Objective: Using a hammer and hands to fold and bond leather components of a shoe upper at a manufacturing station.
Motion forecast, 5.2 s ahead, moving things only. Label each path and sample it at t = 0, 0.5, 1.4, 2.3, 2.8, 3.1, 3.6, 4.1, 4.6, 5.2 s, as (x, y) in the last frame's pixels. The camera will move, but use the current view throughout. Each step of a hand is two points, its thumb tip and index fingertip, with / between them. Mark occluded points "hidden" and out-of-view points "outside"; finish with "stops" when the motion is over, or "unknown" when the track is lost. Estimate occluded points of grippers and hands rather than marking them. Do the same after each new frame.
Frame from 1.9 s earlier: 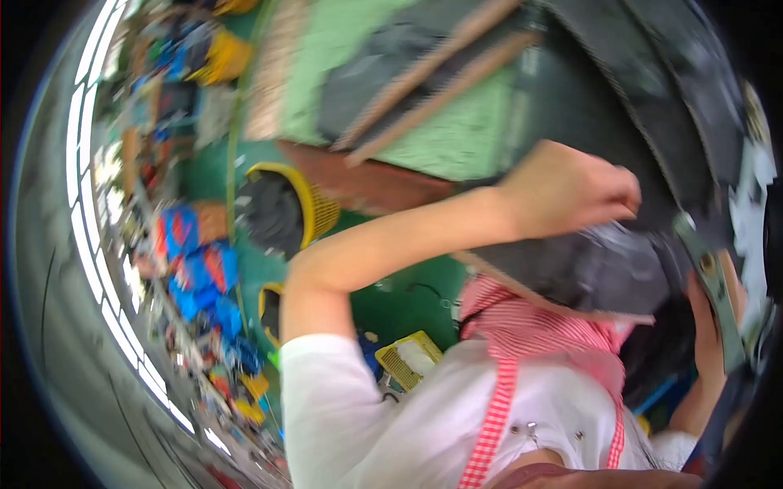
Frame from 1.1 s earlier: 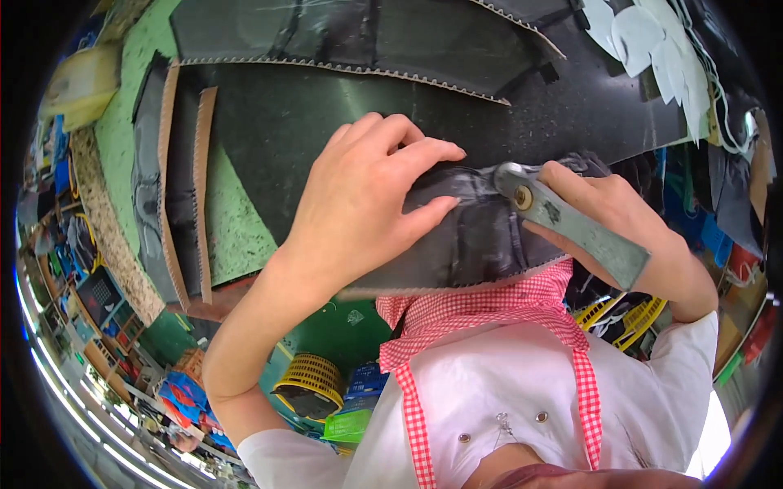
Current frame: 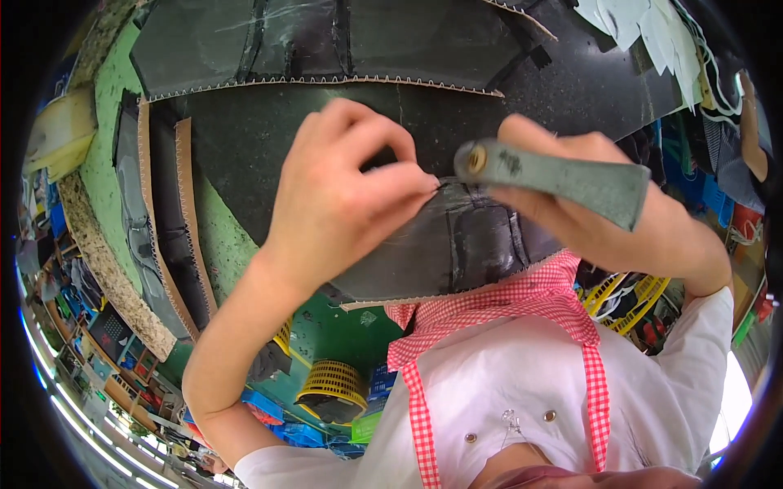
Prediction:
metal hammer with wooden handle: (526, 171) (495, 225) (466, 245) (448, 231) (442, 220) (423, 244) outside outside outside (566, 162)
black leather shoe upper with tan trim: (477, 238) (479, 245) (477, 236) (458, 237) (458, 240) (470, 229) (198, 157) (130, 225) stops
black leather shoe upper with tan trim: (312, 43) (312, 43) (312, 43) (312, 43) (312, 43) (312, 43) (312, 43) (312, 43) (409, 170) (428, 228)
left hand: (406, 194)/(419, 175) (400, 212)/(414, 184) (380, 214)/(387, 206) (344, 221)/(345, 195) (357, 229)/(355, 221) (357, 235)/(352, 220) (163, 319)/(133, 303) unknown
right hand: (511, 205)/(511, 171) (513, 233)/(500, 189) (480, 228)/(473, 207) (450, 267)/(446, 214) (432, 240)/(428, 203) (441, 242)/(425, 213) outside outside outside (549, 189)/(549, 149)

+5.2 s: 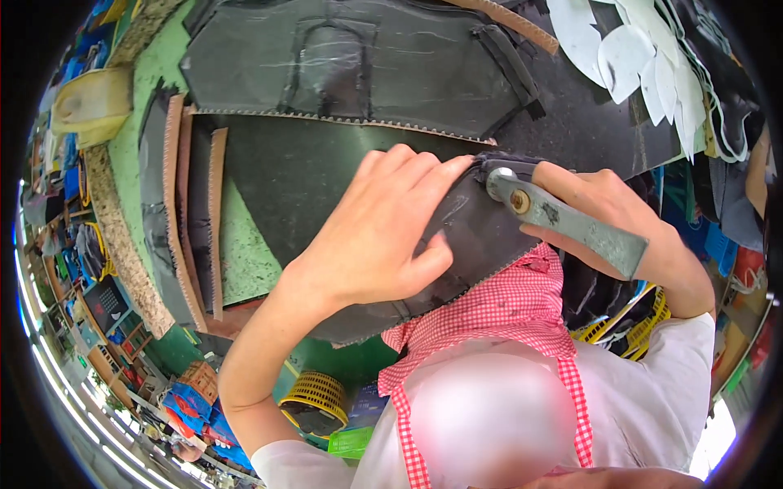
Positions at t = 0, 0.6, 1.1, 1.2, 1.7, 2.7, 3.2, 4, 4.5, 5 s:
metal hammer with wooden handle: (551, 214) (564, 174) (538, 177) (544, 175) (519, 201) (493, 200) (480, 211) (477, 200) (448, 209) (427, 226)
black leather shoe upper with tan trim: (422, 263) (413, 258) (414, 264) (413, 270) (416, 271) (417, 277) (413, 278) (421, 276) stops
left hand: (429, 239)/(467, 152) (448, 175)/(453, 161) (434, 194)/(442, 181) (434, 198)/(445, 185) (427, 212)/(432, 187) (399, 236)/(406, 224) (381, 236)/(383, 220) (376, 252)/(379, 241) (366, 253)/(369, 241) (350, 260)/(351, 251)
right hand: (533, 238)/(536, 201) (537, 207)/(549, 173) (528, 206)/(514, 175) (526, 190)/(517, 153) (518, 218)/(509, 185) (499, 219)/(469, 184) (482, 244)/(469, 203) (437, 222)/(448, 187) (434, 226)/(422, 207) (442, 238)/(416, 209)

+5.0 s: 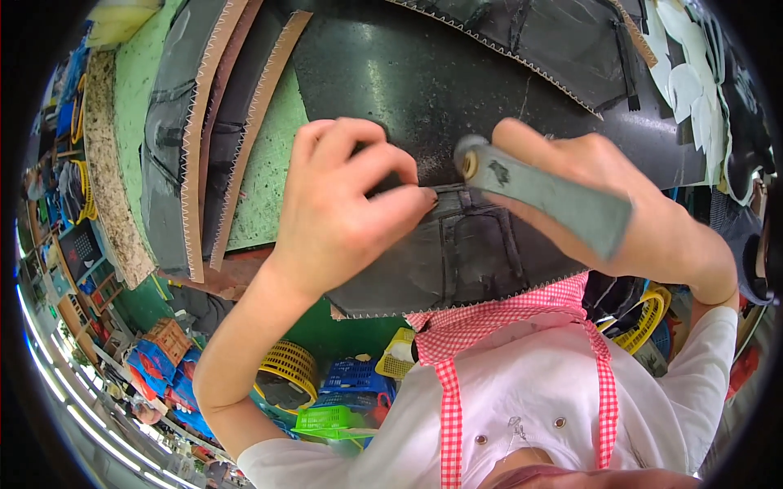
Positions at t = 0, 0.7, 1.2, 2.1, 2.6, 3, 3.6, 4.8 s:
metal hammer with wooden handle: (520, 183) (477, 222) (610, 210) (589, 191) (573, 175) (544, 212) (535, 205) (514, 184)
black leather shoe upper with tan trim: (475, 244) (482, 247) (579, 212) (579, 209) (577, 211) (566, 211) (560, 209) (575, 208)
left hand: (407, 210)/(420, 196) (409, 214)/(411, 203) (529, 169)/(540, 150) (489, 189)/(508, 173) (457, 190)/(481, 174) (448, 182)/(469, 162) (463, 193)/(467, 179) (463, 178)/(463, 167)
right hand: (528, 200)/(518, 162) (498, 230)/(484, 192) (607, 222)/(619, 184) (580, 204)/(579, 166) (565, 204)/(562, 160) (545, 226)/(551, 187) (538, 216)/(547, 185) (525, 190)/(533, 171)

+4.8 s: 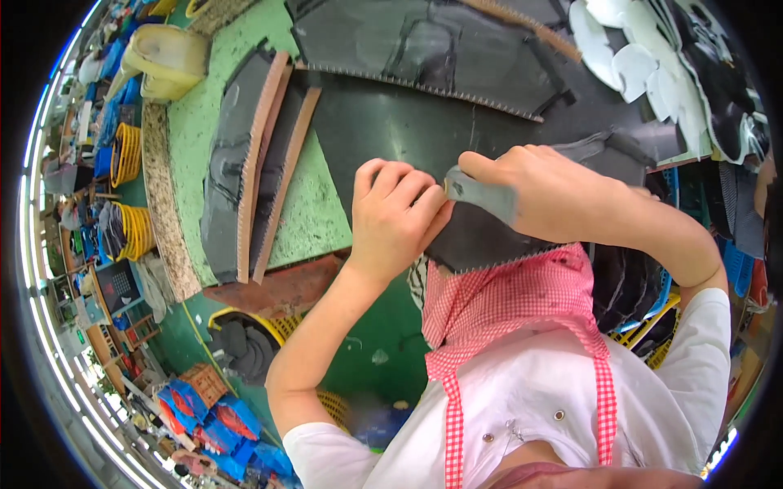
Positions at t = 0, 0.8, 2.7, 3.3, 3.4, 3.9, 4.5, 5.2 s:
metal hammer with wooden handle: (480, 196) (553, 5) (558, 177) (558, 184) (561, 182) (565, 195) (586, 211) (608, 135)
black leather shoe upper with tan trim: (538, 205) (219, 151) stops
black leather shoe upper with tan trim: (422, 49) (422, 49) (422, 49) (422, 49) (422, 49) (422, 49) (479, 219) (472, 213)
left hand: (444, 202)/(439, 191) (206, 201)/(186, 162) (400, 52)/(405, 41) (358, 32)/(356, 30) (356, 165)/(361, 162) (419, 284)/(435, 289) (500, 166)/(505, 151) (498, 176)/(509, 165)
right hand: (488, 198)/(493, 182) (527, 10)/(525, 7) (549, 191)/(564, 174) (547, 196)/(560, 177) (551, 196)/(562, 177) (565, 209)/(563, 177) (581, 211)/(577, 187) (584, 177)/(585, 145)

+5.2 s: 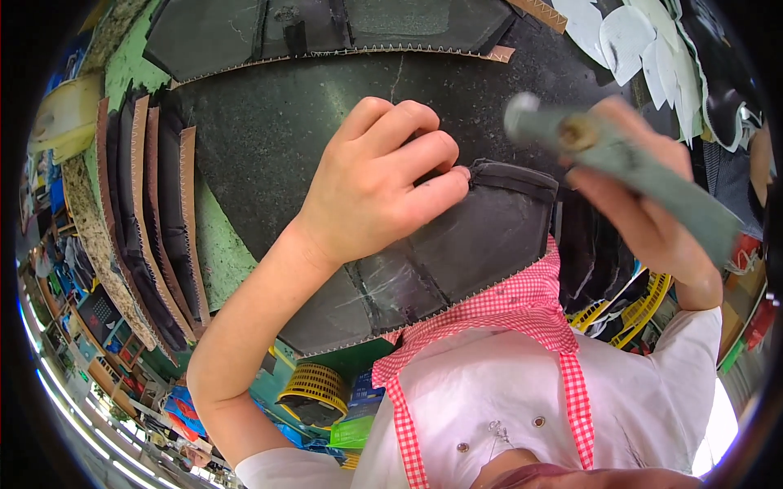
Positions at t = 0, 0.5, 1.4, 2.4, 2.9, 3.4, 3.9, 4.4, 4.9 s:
metal hammer with wooden handle: (606, 147) (546, 153) (514, 209) (498, 218) (474, 192) (465, 243) (439, 250) (440, 234) (410, 229)
black leather shoe upper with tan trim: (404, 259) (406, 266) (407, 275) (400, 282) (401, 279) (406, 284) (411, 287) (406, 284) (400, 284)
left hand: (442, 185)/(456, 175) (438, 185)/(443, 178) (429, 217)/(437, 205) (381, 226)/(391, 215) (376, 233)/(378, 223) (371, 252)/(378, 238) (360, 251)/(361, 236) (349, 251)/(349, 242) (343, 263)/(337, 253)
right hand: (562, 202)/(569, 157) (541, 189)/(531, 163) (519, 213)/(517, 173) (486, 232)/(482, 205) (485, 226)/(467, 187) (457, 243)/(445, 210) (455, 246)/(436, 219) (431, 246)/(419, 217) (426, 252)/(390, 217)

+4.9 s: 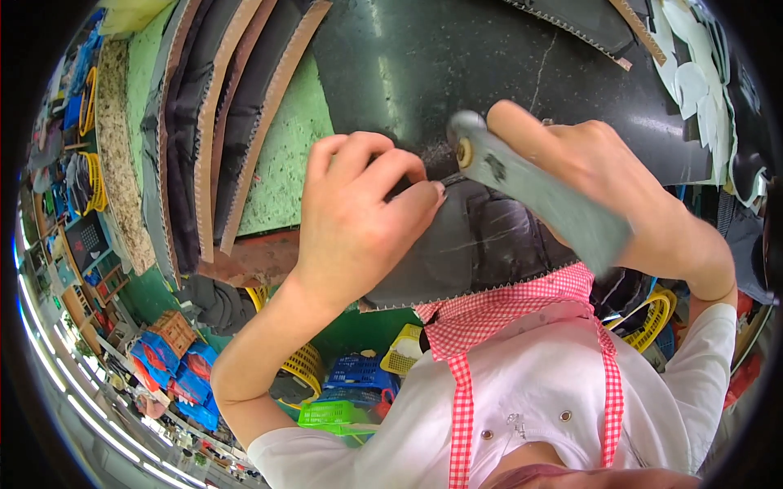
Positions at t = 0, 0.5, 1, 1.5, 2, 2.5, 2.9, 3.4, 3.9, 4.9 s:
metal hammer with wooden handle: (516, 177) (510, 182) (629, 189) (621, 157) (600, 157) (575, 210) (593, 180) (572, 156) (649, 94) (634, 110)
black leather shoe upper with tan trim: (495, 230) (504, 225) (611, 201) (605, 203) (599, 207) (596, 206) (592, 204) (605, 194) (161, 91) (160, 134)
small stack of black leather uppers: (247, 120) (247, 120) (247, 120) (247, 120) (247, 120) (247, 120) (247, 120) (247, 120) (247, 120) (192, 76)
left hand: (421, 206)/(425, 190) (421, 220)/(421, 210) (549, 160)/(562, 137) (532, 179)/(552, 168) (507, 176)/(527, 158) (487, 169)/(506, 151) (503, 186)/(512, 173) (523, 191)/(522, 138) (162, 206)/(134, 192) (125, 141)/(118, 129)
right hand: (521, 205)/(504, 160) (526, 201)/(516, 157) (629, 191)/(637, 165) (613, 182)/(623, 151) (598, 188)/(600, 170) (580, 219)/(591, 176) (585, 189)/(604, 162) (585, 186)/(584, 155) (657, 107)/(664, 94) (185, 204)/(204, 176)

